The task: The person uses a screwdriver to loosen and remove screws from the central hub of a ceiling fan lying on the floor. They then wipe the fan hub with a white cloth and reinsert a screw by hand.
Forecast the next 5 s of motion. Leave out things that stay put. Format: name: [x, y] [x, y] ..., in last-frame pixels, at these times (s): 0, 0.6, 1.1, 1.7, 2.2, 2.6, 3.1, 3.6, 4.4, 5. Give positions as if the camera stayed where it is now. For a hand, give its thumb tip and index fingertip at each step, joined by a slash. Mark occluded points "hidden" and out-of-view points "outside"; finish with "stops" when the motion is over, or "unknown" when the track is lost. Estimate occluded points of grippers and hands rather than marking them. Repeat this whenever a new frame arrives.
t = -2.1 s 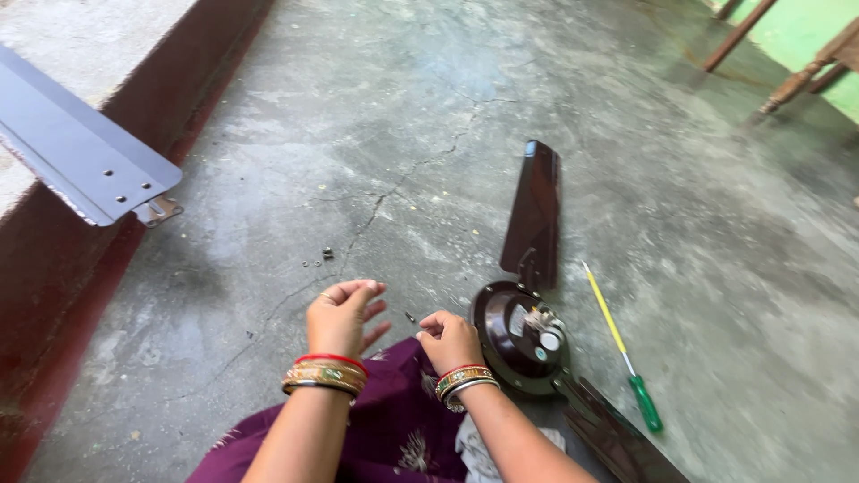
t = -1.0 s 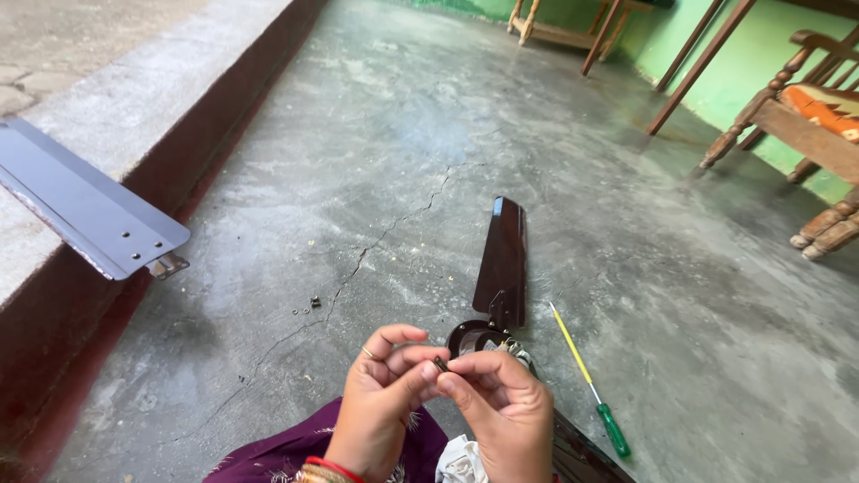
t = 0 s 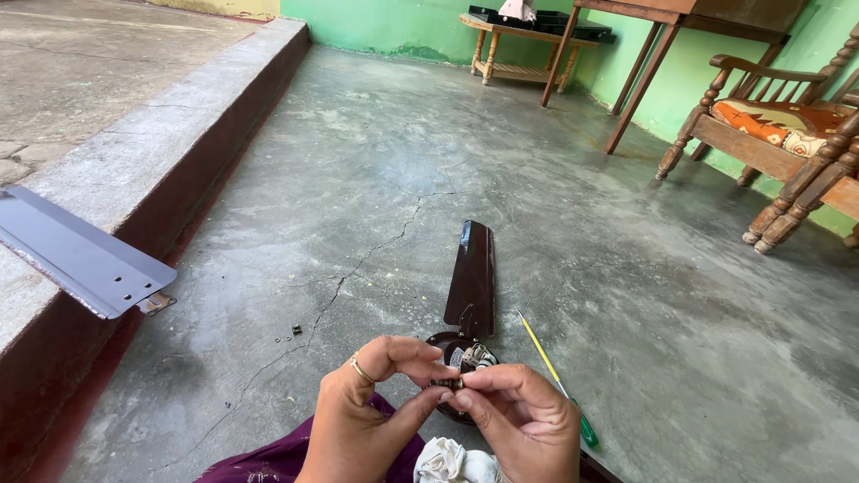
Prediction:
small dark metal screw: [447, 384] [460, 389] [473, 369] [477, 359] [479, 366] [485, 364] [538, 345] [538, 375] [501, 376] [499, 375]
left hand: [442, 394]/[433, 356] [460, 404]/[450, 367] [467, 376]/[468, 367] [469, 364]/[472, 367] [469, 369]/[473, 364] [476, 361]/[478, 363] [454, 362]/[456, 362] [429, 403]/[405, 376] [440, 430]/[405, 368] [438, 432]/[403, 368]
right hand: [466, 395]/[469, 381] [471, 400]/[480, 387] [481, 379]/[482, 361] [483, 374]/[486, 348] [482, 376]/[483, 356] [485, 374]/[485, 353] [544, 352]/[542, 345] [543, 377]/[543, 373] [506, 375]/[505, 370] [502, 376]/[502, 371]

